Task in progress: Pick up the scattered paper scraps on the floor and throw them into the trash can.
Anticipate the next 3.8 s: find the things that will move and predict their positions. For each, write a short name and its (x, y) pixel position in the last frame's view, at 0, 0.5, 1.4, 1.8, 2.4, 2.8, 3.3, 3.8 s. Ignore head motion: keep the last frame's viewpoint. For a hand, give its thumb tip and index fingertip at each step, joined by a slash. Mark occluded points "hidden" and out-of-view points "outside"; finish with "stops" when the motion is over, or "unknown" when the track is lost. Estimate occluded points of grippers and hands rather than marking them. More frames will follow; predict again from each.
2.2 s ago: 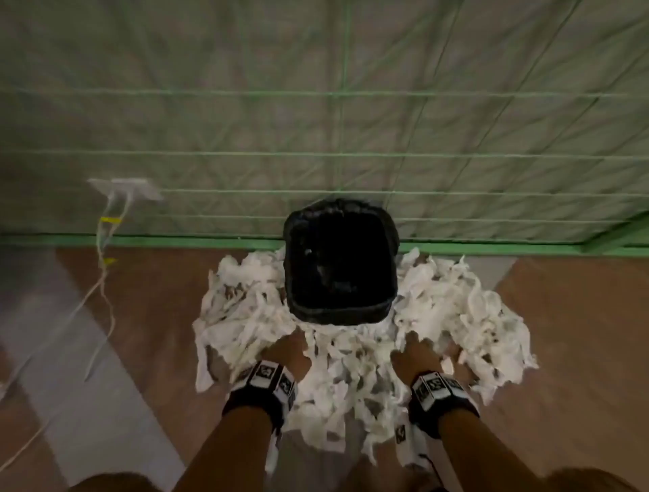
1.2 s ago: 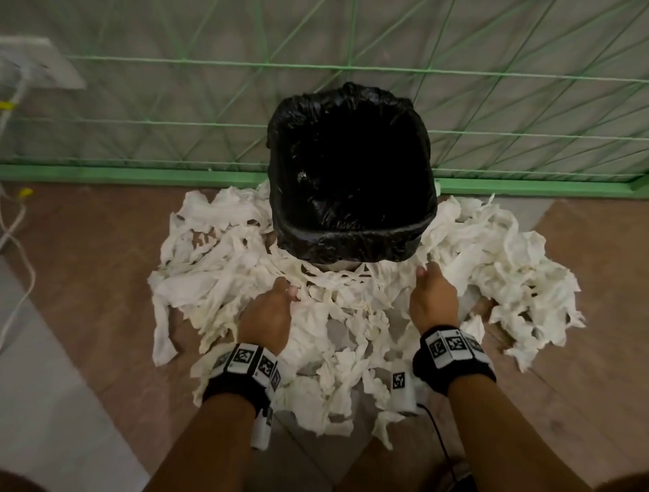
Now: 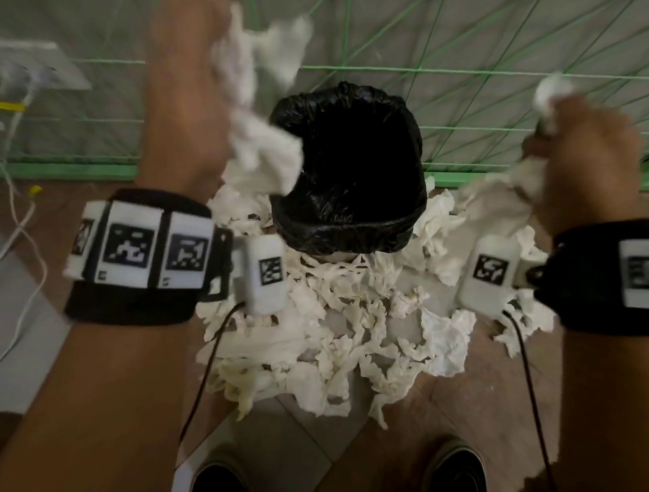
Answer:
crumpled white paper bunch: (288, 227) (331, 198) stops
long crumpled white paper strip: (398, 210) (367, 145) (398, 183) (379, 147) (367, 191) hidden hidden hidden
small white paper wad: hidden hidden hidden hidden (299, 287) (319, 284) (266, 286) (362, 166)
small white paper scrap: hidden hidden hidden hidden (436, 322) (439, 307) (408, 304) (590, 70)

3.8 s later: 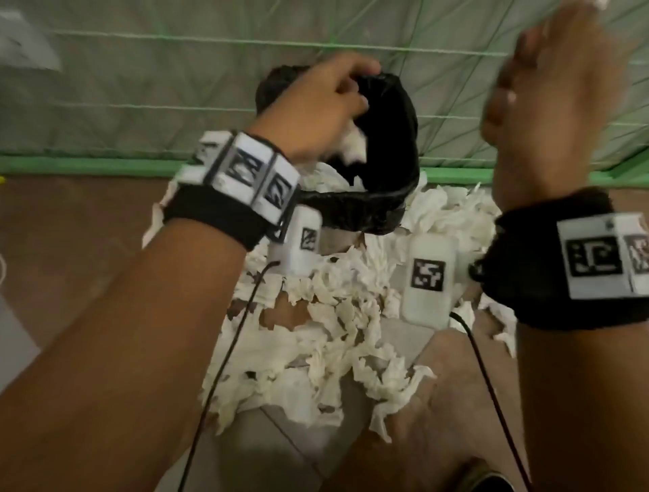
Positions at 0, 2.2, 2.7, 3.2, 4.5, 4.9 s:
long twisted white paper strip: hidden (241, 93) (381, 98) (361, 162) (334, 171) (334, 171)
left hand: (357, 86)/(375, 70) (223, 38)/(240, 52) (358, 63)/(379, 60) (365, 135)/(370, 104) (303, 366)/(303, 348) (295, 306)/(297, 299)
right hand: (542, 39)/(516, 69) (386, 97)/(373, 94) (365, 336)/(395, 319) (372, 352)/(380, 340) (411, 91)/(402, 91) (334, 333)/(368, 313)

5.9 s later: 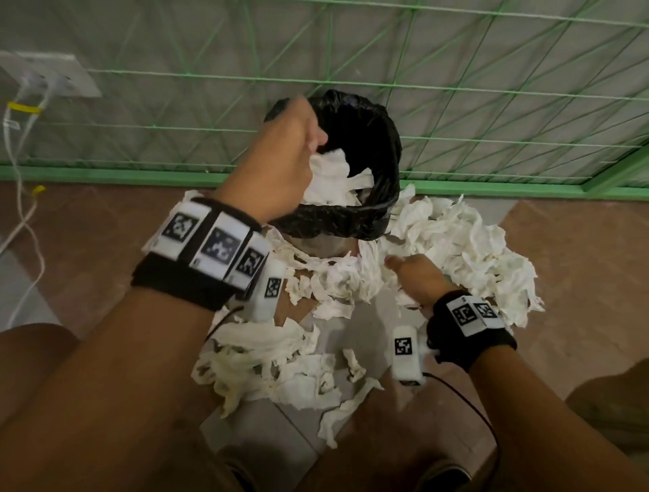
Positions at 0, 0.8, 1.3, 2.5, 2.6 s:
crumpled white paper scrap: (327, 178) (311, 179) stops
torn white paper scrap: (393, 269) (344, 175) stops
tapered white paper strip: hidden hidden (498, 244) (410, 54) (358, 61)
rounded white paper scrap: hidden hidden (237, 334) (281, 269) (268, 262)
left hand: (301, 144)/(314, 142) (277, 265)/(271, 261) (286, 333)/(294, 318) (279, 269)/(289, 267) (272, 258)/(276, 263)
right hand: (388, 256)/(394, 276) (350, 136)/(350, 121) (473, 273)/(478, 246) outside outside

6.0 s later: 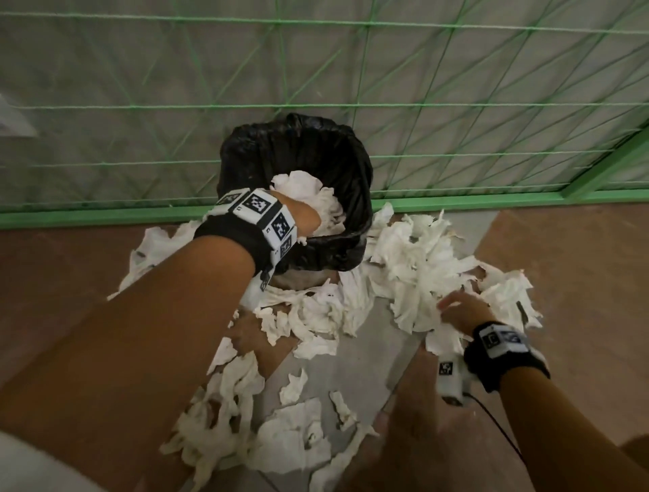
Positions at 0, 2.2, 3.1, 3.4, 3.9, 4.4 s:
large white paper bunch: (448, 320) hidden (278, 211) stops
ragged white paper strip: hidden hidden (291, 162) (245, 180) stops
narrow white paper strip: (343, 459) (343, 459) (343, 459) (343, 459) (353, 394) (313, 129)
wide flat white paper piece: (290, 436) (290, 436) (290, 436) (290, 436) (302, 422) (227, 336)

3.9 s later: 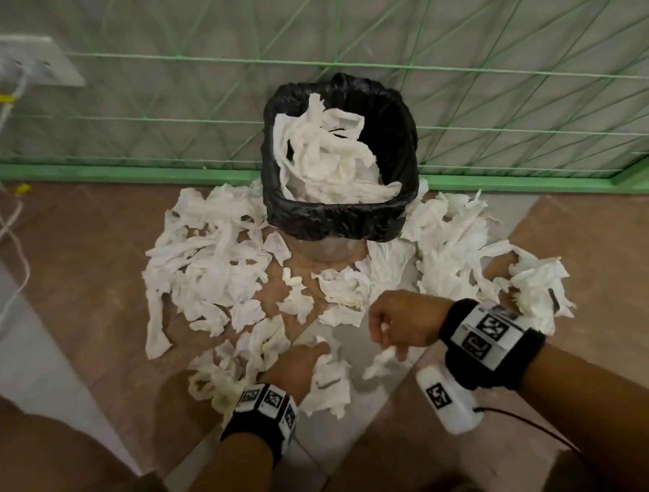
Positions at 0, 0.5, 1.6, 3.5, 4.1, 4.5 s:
narrow white paper strip: (383, 360) (402, 72) (380, 165) hidden hidden hidden
wide flat white paper piece: (328, 383) (264, 295) (349, 133) hidden hidden hidden
thin torn white paper strip: hidden (303, 402) (303, 402) hidden (362, 138) (365, 159)
tangled off-white paper bunch: (233, 370) (233, 370) (233, 370) hidden (335, 136) (336, 147)
left hand: (313, 364)/(330, 349) (271, 279)/(276, 287) (350, 133)/(349, 102) unknown
right hand: (389, 337)/(379, 347) (422, 4)/(427, 27) (330, 408)/(307, 343) unknown

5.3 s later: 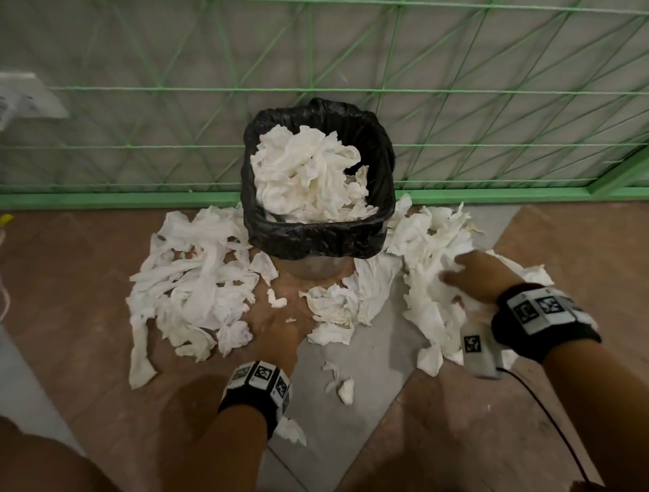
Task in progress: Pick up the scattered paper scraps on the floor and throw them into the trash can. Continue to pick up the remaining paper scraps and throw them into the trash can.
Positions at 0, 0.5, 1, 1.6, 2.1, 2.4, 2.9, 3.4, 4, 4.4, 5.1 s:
pointed white paper strip: (461, 284) (452, 97) (349, 166) hidden hidden hidden hidden hidden hidden hidden hidden
jagged white paper scrap: (290, 321) hidden hidden (355, 168) (356, 171) (356, 171) (356, 171) hidden hidden hidden hidden
small folded white paper scrap: (430, 360) (430, 360) (430, 360) (430, 366) (424, 321) (436, 100) hidden hidden hidden hidden hidden
crumpled white paper wad: (332, 303) (332, 303) (332, 303) (332, 303) (332, 303) (332, 302) (292, 322) (269, 239) hidden hidden hidden
flat white paper scrap: (331, 334) (331, 334) (331, 334) (331, 334) (331, 334) (331, 334) (331, 334) (300, 330) (289, 277) (336, 122) (308, 143)
small oblong white paper scrap: (291, 431) (291, 431) (291, 431) (291, 431) (291, 431) (291, 431) (291, 431) (291, 431) (291, 431) (293, 432) (193, 200)
left hand: (294, 338)/(301, 330) (277, 324)/(262, 301) (185, 190)/(201, 201) (350, 179)/(351, 119) (226, 255)/(234, 274) (326, 340)/(339, 313) (302, 323)/(298, 320) (274, 236)/(300, 247) (229, 148)/(241, 150) (289, 433)/(310, 387) (192, 204)/(202, 194)
right hand: (438, 274)/(450, 278) (483, 20)/(492, 45) (359, 117)/(355, 120) (417, 351)/(428, 333) (411, 292)/(404, 294) (439, 84)/(445, 67) (408, 238)/(401, 242) (288, 355)/(293, 323) (309, 267)/(317, 282) (351, 139)/(317, 109) (340, 391)/(312, 359)

